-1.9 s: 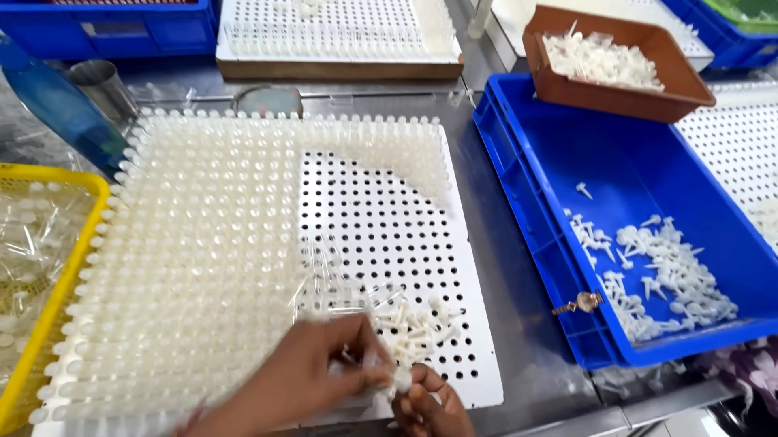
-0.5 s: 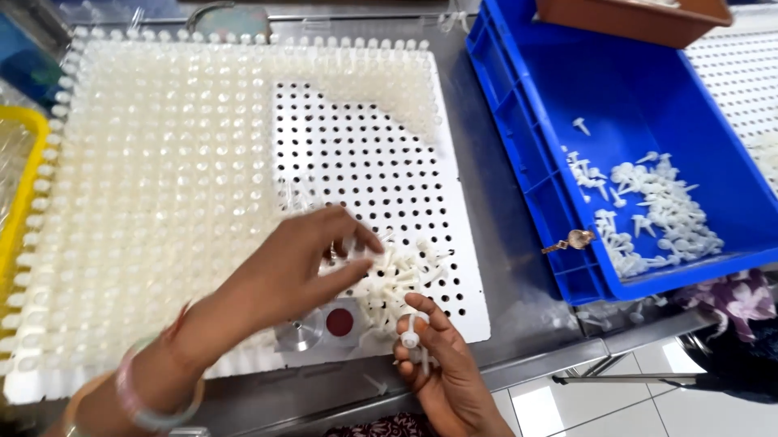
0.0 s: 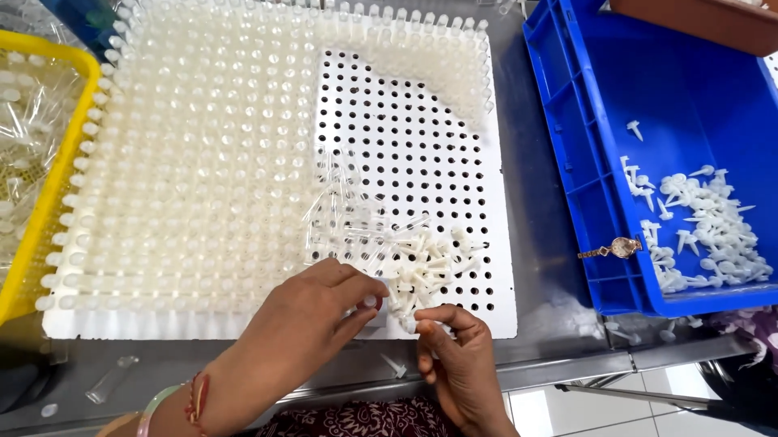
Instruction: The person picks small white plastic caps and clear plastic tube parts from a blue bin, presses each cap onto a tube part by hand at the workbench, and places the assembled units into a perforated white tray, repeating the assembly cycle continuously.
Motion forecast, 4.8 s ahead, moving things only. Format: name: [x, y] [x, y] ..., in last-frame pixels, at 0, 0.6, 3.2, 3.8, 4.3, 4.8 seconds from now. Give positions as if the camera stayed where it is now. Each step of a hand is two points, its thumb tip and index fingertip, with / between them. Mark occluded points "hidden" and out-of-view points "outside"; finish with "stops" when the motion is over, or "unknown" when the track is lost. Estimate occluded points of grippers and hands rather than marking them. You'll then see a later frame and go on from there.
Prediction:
clear plastic tube: [370, 300] [394, 293] hidden hidden hidden hidden
white plastic cap: [410, 322] [414, 300] hidden hidden hidden hidden
left hand: [377, 311]/[380, 296] [413, 301]/[394, 291] [383, 205]/[381, 181] [359, 50]/[351, 25] [339, 152]/[341, 156] [301, 250]/[300, 219]
right hand: [424, 324]/[417, 320] [428, 298]/[416, 307] [466, 265]/[480, 249] [415, 269]/[441, 231] [422, 254]/[436, 249] [454, 245]/[454, 248]

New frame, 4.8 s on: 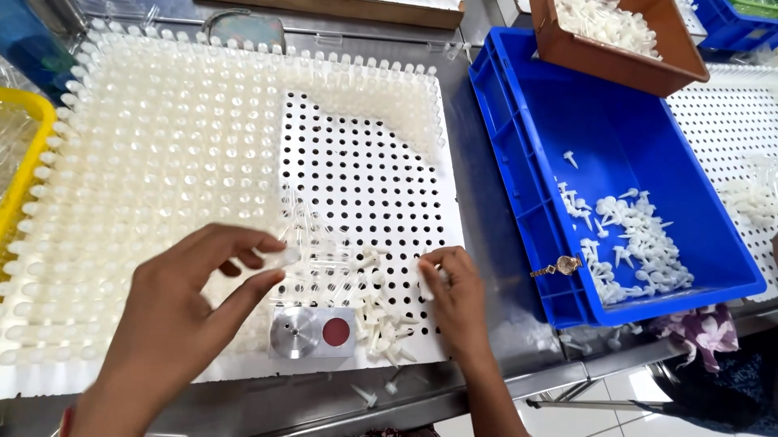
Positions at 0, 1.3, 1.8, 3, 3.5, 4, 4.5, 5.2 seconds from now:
clear plastic tube: [281, 257] [342, 326] [388, 334] [337, 106] hidden hidden hidden hidden
white plastic cap: hidden [368, 351] [407, 337] [337, 103] hidden hidden hidden hidden
clear plastic tube: hidden hidden hidden hidden hidden [360, 315] [347, 331] [302, 62]
white plastic cap: hidden hidden hidden hidden [421, 314] [414, 338] [373, 355] [303, 56]
left hand: [277, 276]/[275, 247] [344, 331]/[337, 326] [391, 326]/[376, 324] [336, 128]/[336, 108] [347, 233]/[345, 231] [363, 322]/[365, 305] [353, 341]/[345, 335] [305, 67]/[299, 50]
right hand: [423, 264]/[423, 267] [384, 347]/[386, 347] [405, 330]/[406, 332] [445, 313]/[428, 296] [437, 321]/[421, 308] [428, 333]/[422, 338] [389, 358]/[388, 353] [438, 325]/[428, 310]

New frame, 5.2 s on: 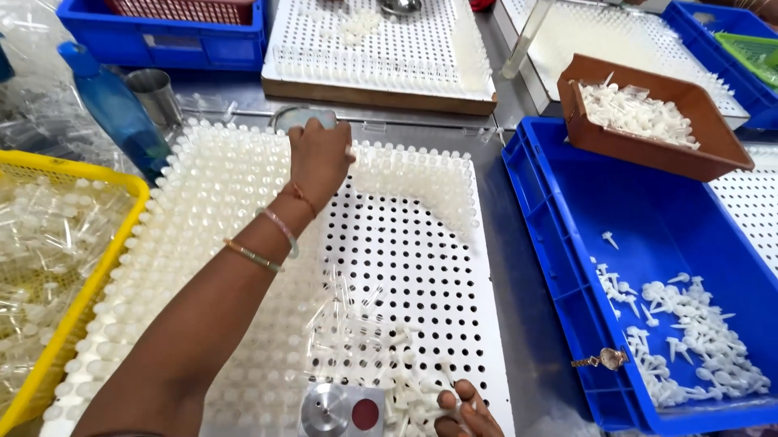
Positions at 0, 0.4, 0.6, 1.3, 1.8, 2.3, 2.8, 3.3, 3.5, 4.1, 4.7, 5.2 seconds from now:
clear plastic tube: hidden hidden hidden [375, 397] [387, 419] hidden hidden hidden hidden hidden hidden hidden
white plastic cap: hidden hidden hidden [421, 416] [404, 421] hidden hidden hidden hidden hidden hidden hidden
clear plastic tube: hidden hidden hidden hidden hidden hidden hidden hidden [367, 279] [376, 409] [393, 399] hidden
white plastic cap: hidden hidden hidden hidden hidden hidden hidden hidden hidden [443, 419] [415, 404] hidden
left hand: [353, 158]/[349, 145] [359, 169]/[355, 153] [384, 279]/[372, 263] [377, 416]/[381, 398] [390, 430]/[375, 411] [353, 171]/[348, 158] [353, 278]/[362, 270] [342, 289]/[345, 286] [376, 291]/[377, 284] [381, 419]/[383, 406] [407, 393]/[390, 382] [355, 180]/[348, 167]
right hand: [468, 407]/[458, 389] [475, 407]/[454, 385] [466, 412]/[455, 385] [433, 422]/[426, 409] [415, 428]/[411, 422] [441, 385]/[460, 357] [438, 387]/[447, 375] [493, 383]/[485, 394] [494, 390]/[498, 403] [459, 412]/[450, 407] [422, 405]/[418, 404] [419, 366]/[438, 331]

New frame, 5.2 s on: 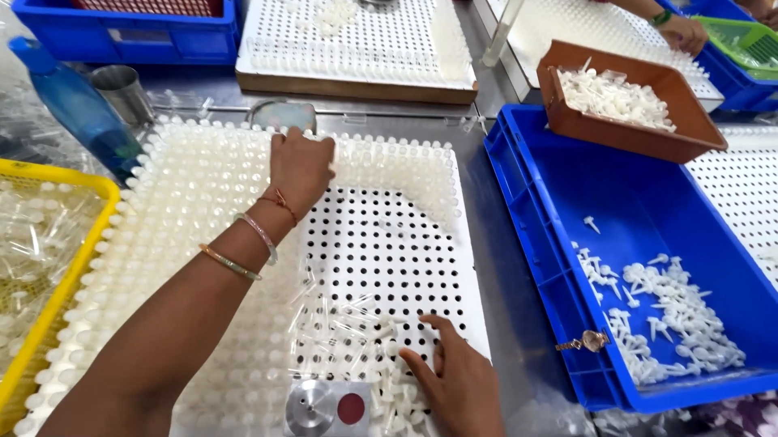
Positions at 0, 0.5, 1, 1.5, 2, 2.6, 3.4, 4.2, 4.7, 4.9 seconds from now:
clear plastic tube: hidden hidden [336, 408] [344, 392] [375, 413] hidden hidden hidden hidden hidden
white plastic cap: hidden hidden [440, 353] [413, 391] [400, 404] hidden hidden hidden hidden hidden
clear plastic tube: hidden hidden hidden hidden hidden hidden [351, 389] [395, 407] hidden hidden
white plastic cap: hidden hidden hidden hidden hidden hidden [449, 396] [412, 401] hidden hidden
left hand: [334, 171]/[327, 159] [389, 242]/[395, 223] [351, 423]/[352, 405] [355, 408]/[347, 389] [385, 415]/[374, 398] [330, 176]/[325, 160] [357, 405]/[362, 381] [408, 408]/[402, 392] [408, 181]/[403, 170] [407, 181]/[403, 167]
right hand: [404, 353]/[422, 318] [391, 347]/[406, 331] [453, 357]/[437, 340] [421, 400]/[412, 388] [415, 404]/[412, 397] [477, 370]/[462, 349] [461, 380]/[455, 391] [426, 398]/[417, 397] [486, 362]/[463, 346] [474, 373]/[462, 350]

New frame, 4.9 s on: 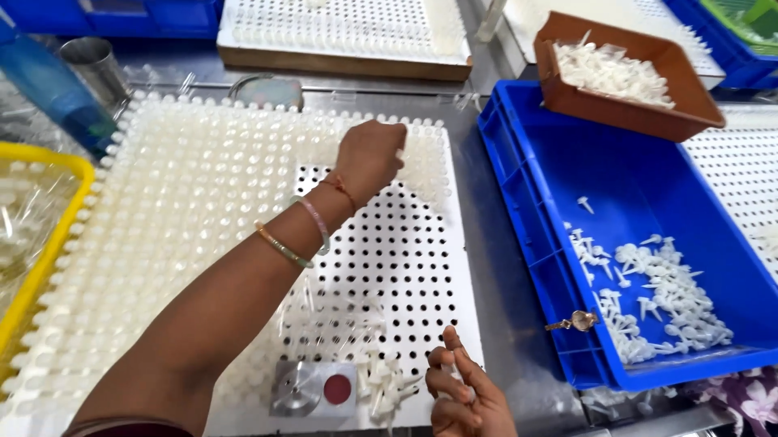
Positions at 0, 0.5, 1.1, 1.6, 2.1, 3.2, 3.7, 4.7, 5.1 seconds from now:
clear plastic tube: hidden hidden [343, 298] [325, 389] [346, 377] hidden hidden hidden hidden
white plastic cap: hidden hidden hidden [450, 351] [419, 375] hidden hidden hidden hidden
left hand: [399, 162]/[395, 148] [350, 323]/[362, 298] [347, 315]/[351, 288] [349, 403]/[341, 383] [357, 391]/[352, 373] [418, 179]/[414, 164] [415, 202]/[412, 182] [316, 379]/[311, 352] [332, 382]/[330, 345]
right hand: [462, 355]/[451, 334] [365, 348]/[379, 293] [388, 315]/[393, 302] [466, 349]/[449, 339] [429, 378]/[421, 364] [424, 375]/[424, 367] [362, 430]/[387, 367] [434, 350]/[425, 347] [438, 353]/[432, 340]

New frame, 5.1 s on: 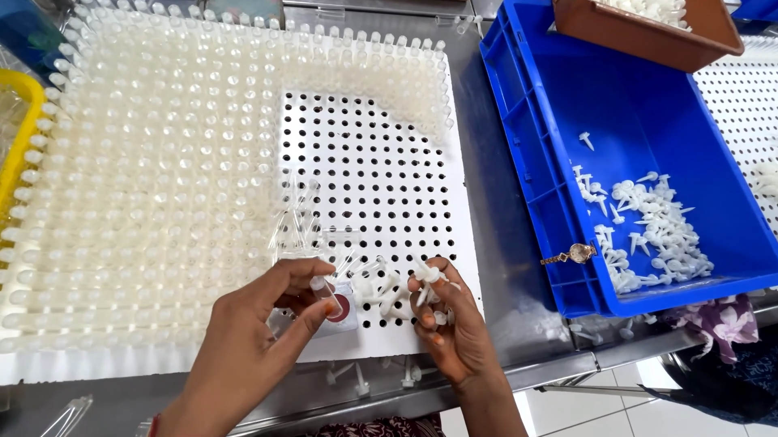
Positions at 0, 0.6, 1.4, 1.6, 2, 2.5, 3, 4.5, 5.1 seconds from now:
clear plastic tube: [323, 289] [324, 299] [350, 298] [357, 300] [379, 287] [430, 110] hidden hidden hidden
white plastic cap: hidden [430, 279] [395, 309] [382, 317] [396, 297] [432, 105] hidden hidden hidden
clear plastic tube: hidden hidden hidden hidden hidden hidden hidden [364, 313] [446, 123]
white plastic cap: hidden hidden hidden hidden hidden hidden hidden [390, 313] [447, 117]
left hand: [332, 306]/[326, 271] [338, 307]/[336, 286] [355, 306]/[348, 290] [360, 296]/[346, 303] [391, 283]/[370, 275] [434, 115]/[428, 96] [361, 213]/[356, 201] [374, 315]/[363, 308] [436, 135]/[437, 116]
right hand: [437, 281]/[430, 269] [448, 274]/[425, 269] [406, 311]/[411, 301] [396, 321]/[405, 320] [404, 303]/[415, 302] [477, 276]/[455, 266] [487, 284]/[471, 291] [404, 312]/[397, 311] [380, 323]/[406, 267]

